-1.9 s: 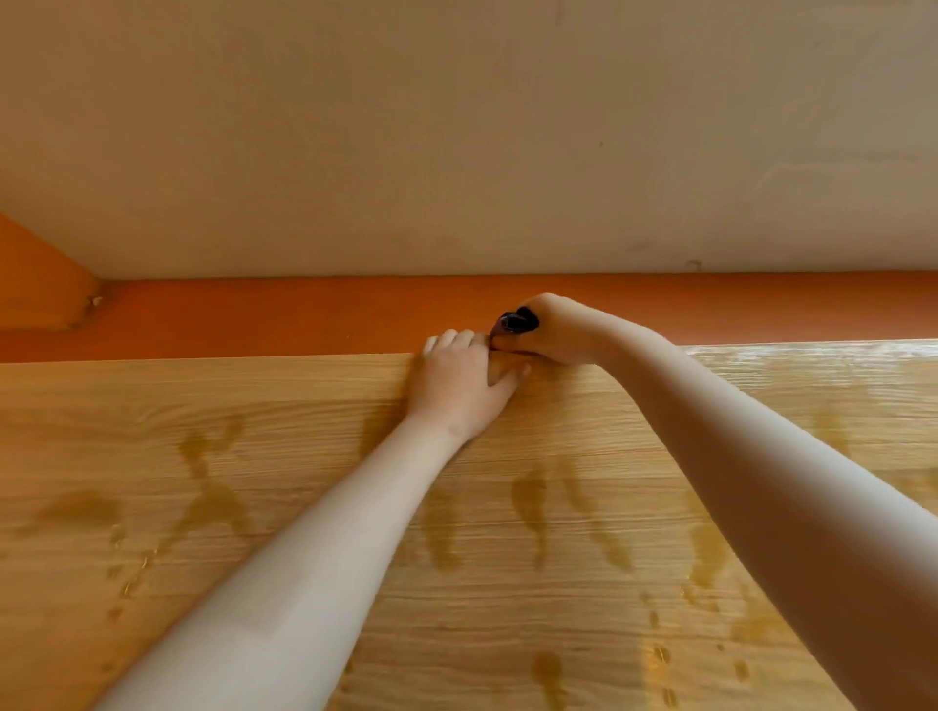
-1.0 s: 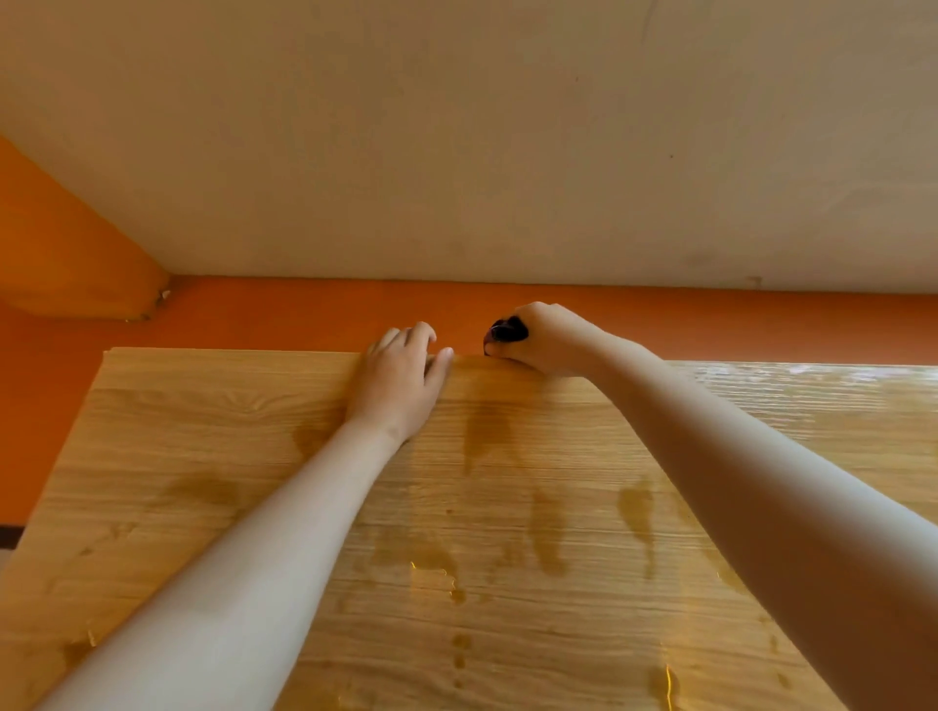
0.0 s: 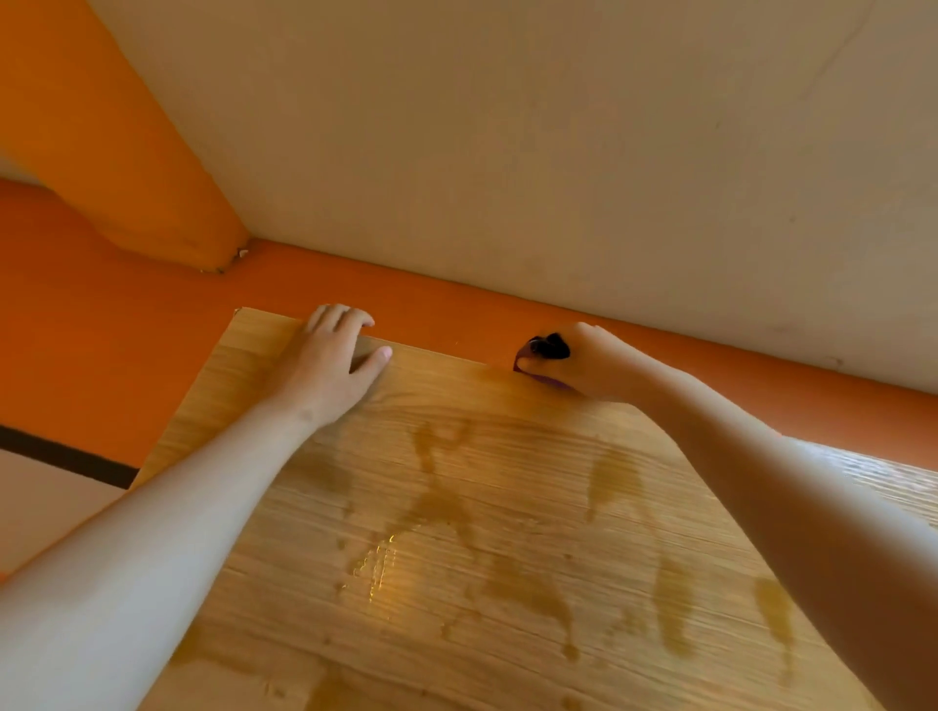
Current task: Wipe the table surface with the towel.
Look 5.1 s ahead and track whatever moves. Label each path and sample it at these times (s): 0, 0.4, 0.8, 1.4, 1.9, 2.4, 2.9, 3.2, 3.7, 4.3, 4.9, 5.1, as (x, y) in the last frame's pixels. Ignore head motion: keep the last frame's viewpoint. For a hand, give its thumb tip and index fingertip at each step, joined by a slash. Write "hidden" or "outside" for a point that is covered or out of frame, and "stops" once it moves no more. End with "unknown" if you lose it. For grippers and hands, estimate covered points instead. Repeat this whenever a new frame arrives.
purple and black towel: (542, 353) (415, 326) (455, 333) (278, 293) (356, 305) (454, 364) (315, 405) (279, 313) (190, 378) (141, 463) (287, 315) (186, 407)
left hand: (386, 346)/(372, 328) (385, 342)/(376, 344) (353, 335)/(338, 296) (268, 355)/(219, 315) (271, 351)/(223, 309) (215, 408)/(183, 372) (72, 578)/(78, 571) (40, 590)/(76, 607) (50, 588)/(78, 615) (71, 579)/(89, 620) stops
right hand: (518, 362)/(530, 367) (390, 335)/(404, 343) (427, 340)/(446, 348) (254, 300)/(280, 306) (333, 315)/(357, 326) (440, 352)/(444, 344) (298, 404)/(297, 374) (266, 307)/(278, 288) (187, 381)/(188, 379) (147, 470)/(132, 469) (292, 313)/(287, 305) (201, 407)/(180, 432)

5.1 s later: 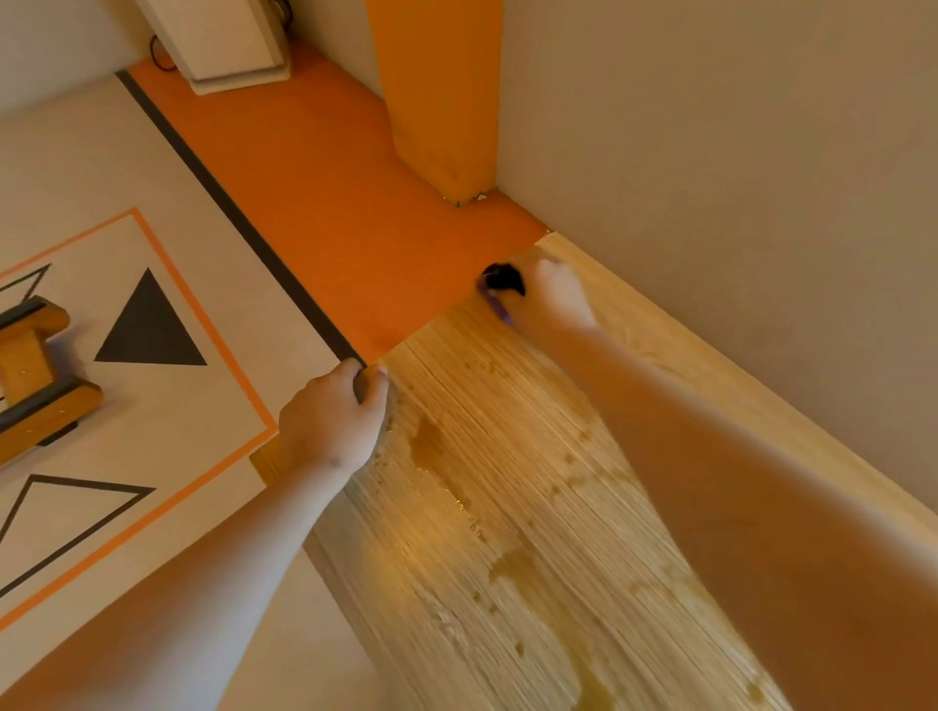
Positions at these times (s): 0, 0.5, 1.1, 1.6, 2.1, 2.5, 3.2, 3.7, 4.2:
purple and black towel: (500, 286) (497, 295) (424, 334) (322, 421) (249, 468) (390, 375) (417, 373) (435, 423) (393, 448)
left hand: (376, 361)/(368, 396) (375, 361)/(368, 392) (286, 453)/(246, 432) (280, 461)/(270, 449) (324, 559)/(336, 553) (309, 559)/(338, 520) (310, 564)/(351, 565) (327, 541)/(358, 550) (326, 538)/(350, 553)
right hand: (502, 292)/(492, 302) (502, 296)/(496, 300) (435, 343)/(428, 337) (322, 424)/(320, 412) (238, 473)/(241, 451) (392, 379)/(390, 375) (415, 376)/(411, 363) (438, 431)/(429, 421) (394, 454)/(384, 429)

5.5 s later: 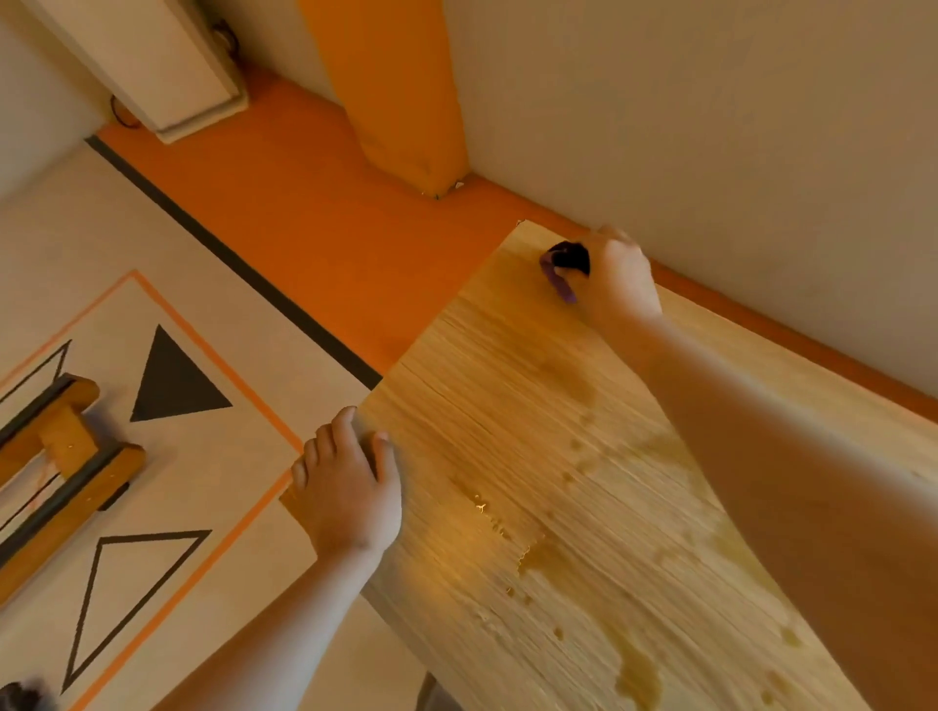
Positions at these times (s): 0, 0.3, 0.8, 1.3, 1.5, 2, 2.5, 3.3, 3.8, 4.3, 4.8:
purple and black towel: (564, 265) (567, 269) (722, 339) (609, 266) (675, 300) (565, 306) (769, 411) (772, 462) (608, 398) (526, 397) (750, 582)
right hand: (571, 270)/(567, 251) (579, 271)/(587, 261) (725, 336)/(736, 343) (616, 263)/(627, 263) (681, 293)/(693, 299) (570, 301)/(588, 296) (769, 405)/(793, 416) (761, 452)/(783, 463) (603, 393)/(618, 397) (520, 398)/(541, 395) (741, 559)/(755, 586)

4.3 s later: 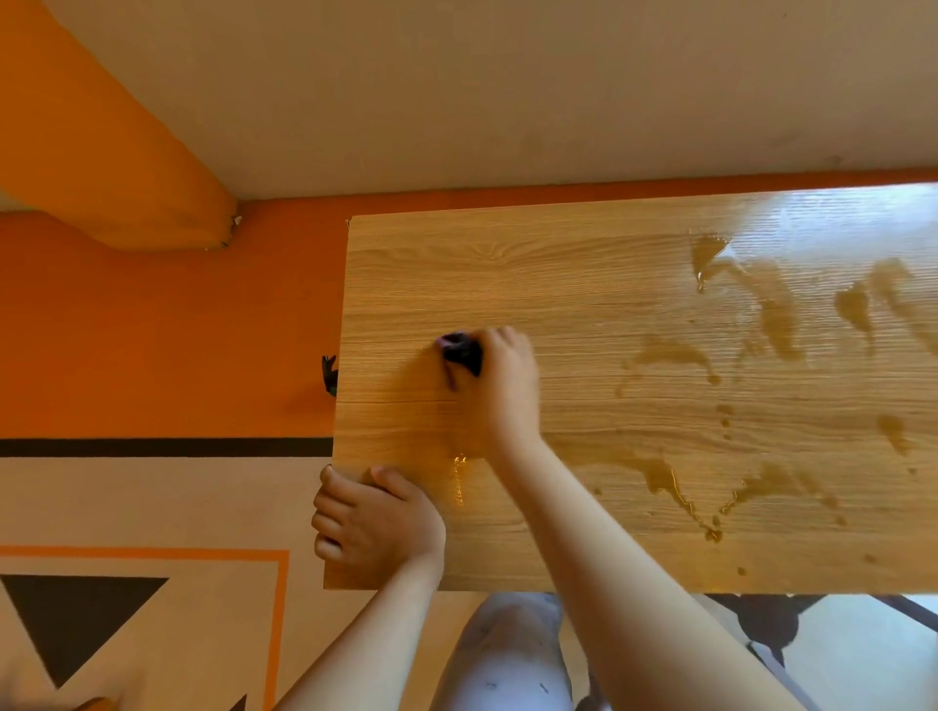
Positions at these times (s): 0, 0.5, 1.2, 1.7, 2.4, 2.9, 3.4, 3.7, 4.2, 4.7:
purple and black towel: (459, 353) (675, 364) (598, 410) (443, 459) (475, 491) (593, 512) (619, 555) (718, 568) (566, 485) (706, 575)
left hand: (378, 473)/(338, 473) (379, 470)/(335, 471) (372, 470)/(329, 470) (373, 468)/(337, 469) (379, 464)/(331, 471) (372, 487)/(342, 490) (359, 488)/(337, 490) (357, 489)/(332, 492) (363, 489)/(322, 468) (604, 423)/(594, 380)
right hand: (455, 357)/(468, 344) (662, 354)/(679, 364) (588, 403)/(605, 406) (441, 460)/(458, 453) (468, 490)/(486, 487) (586, 510)/(601, 510) (610, 548)/(623, 547) (703, 557)/(717, 555) (556, 478)/(575, 477) (695, 581)/(702, 563)

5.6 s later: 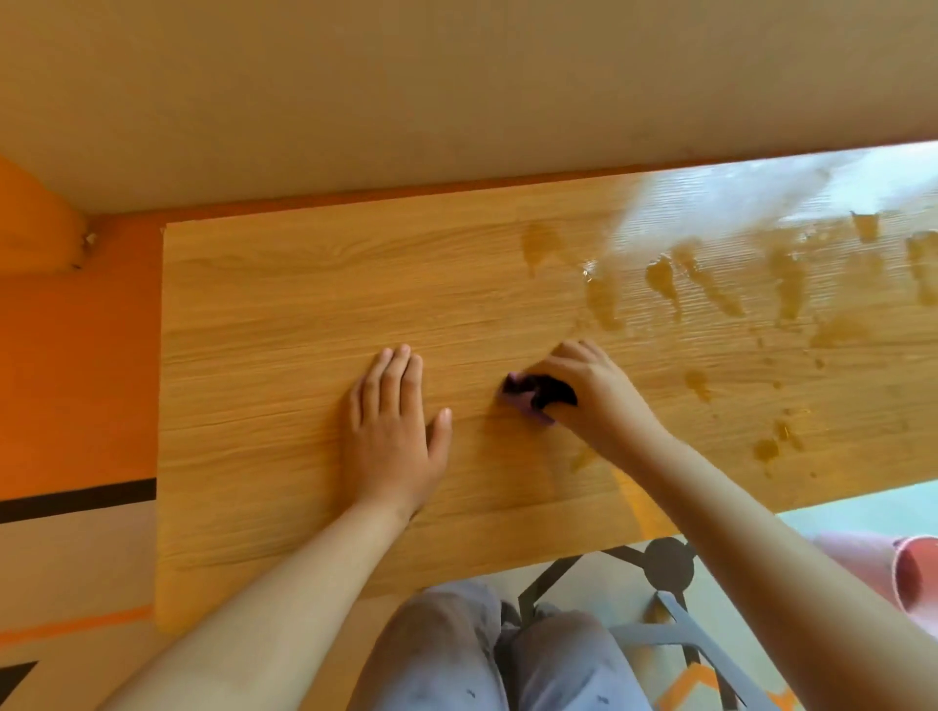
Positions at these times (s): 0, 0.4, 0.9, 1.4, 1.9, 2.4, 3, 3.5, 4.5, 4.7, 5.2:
purple and black towel: (538, 393) (514, 310) (503, 225) (534, 268) (558, 264) (551, 234) (595, 350) (575, 400) (547, 548) (570, 526) (648, 502)
right hand: (535, 404)/(525, 375) (513, 314)/(503, 294) (506, 224)/(494, 201) (537, 276)/(515, 256) (560, 268)/(541, 250) (553, 234)/(540, 219) (597, 358)/(582, 334) (579, 407)/(567, 389) (523, 534)/(567, 556) (554, 511)/(595, 533) (637, 487)/(667, 517)

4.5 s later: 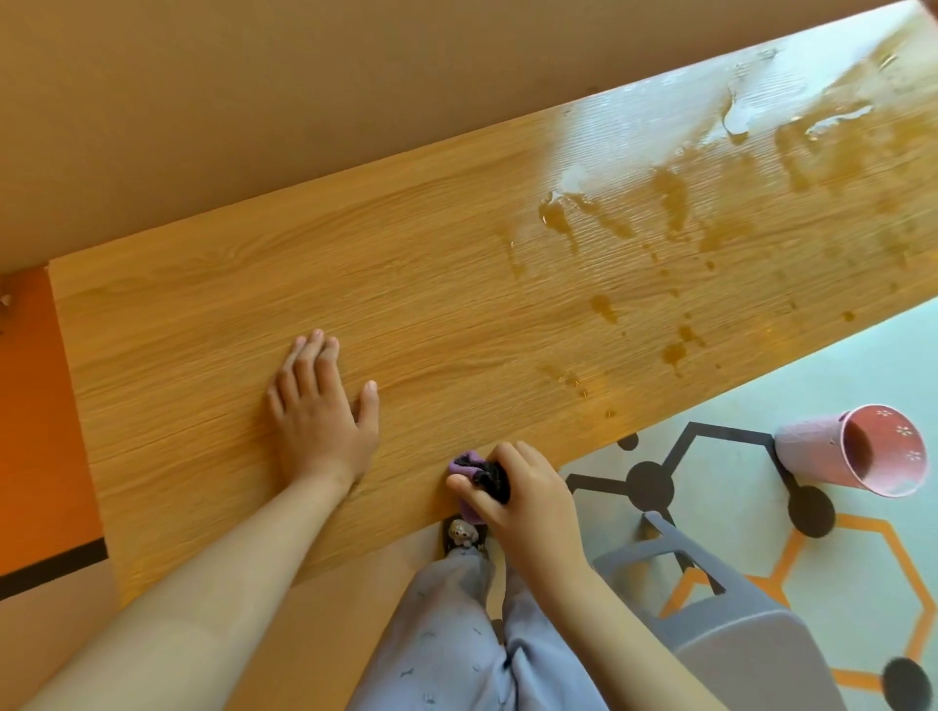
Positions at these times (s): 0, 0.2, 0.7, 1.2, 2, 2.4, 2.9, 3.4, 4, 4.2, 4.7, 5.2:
purple and black towel: (479, 482) (501, 458) (572, 422) (614, 386) (568, 356) (696, 319) (549, 325) (588, 297) (683, 227) (666, 246) (511, 265) (607, 215)
left hand: (369, 384)/(331, 347) (366, 383)/(330, 346) (367, 383)/(329, 345) (367, 383)/(330, 346) (393, 343)/(373, 315) (425, 301)/(397, 272) stops
right hand: (454, 475)/(500, 485) (487, 450)/(522, 459) (560, 410)/(589, 431) (603, 374)/(630, 390) (556, 348)/(583, 358) (689, 310)/(714, 322) (540, 315)/(564, 324) (578, 296)/(601, 297) (675, 218)/(693, 230) (657, 244)/(678, 252) (500, 262)/(526, 265) (598, 214)/(619, 220)

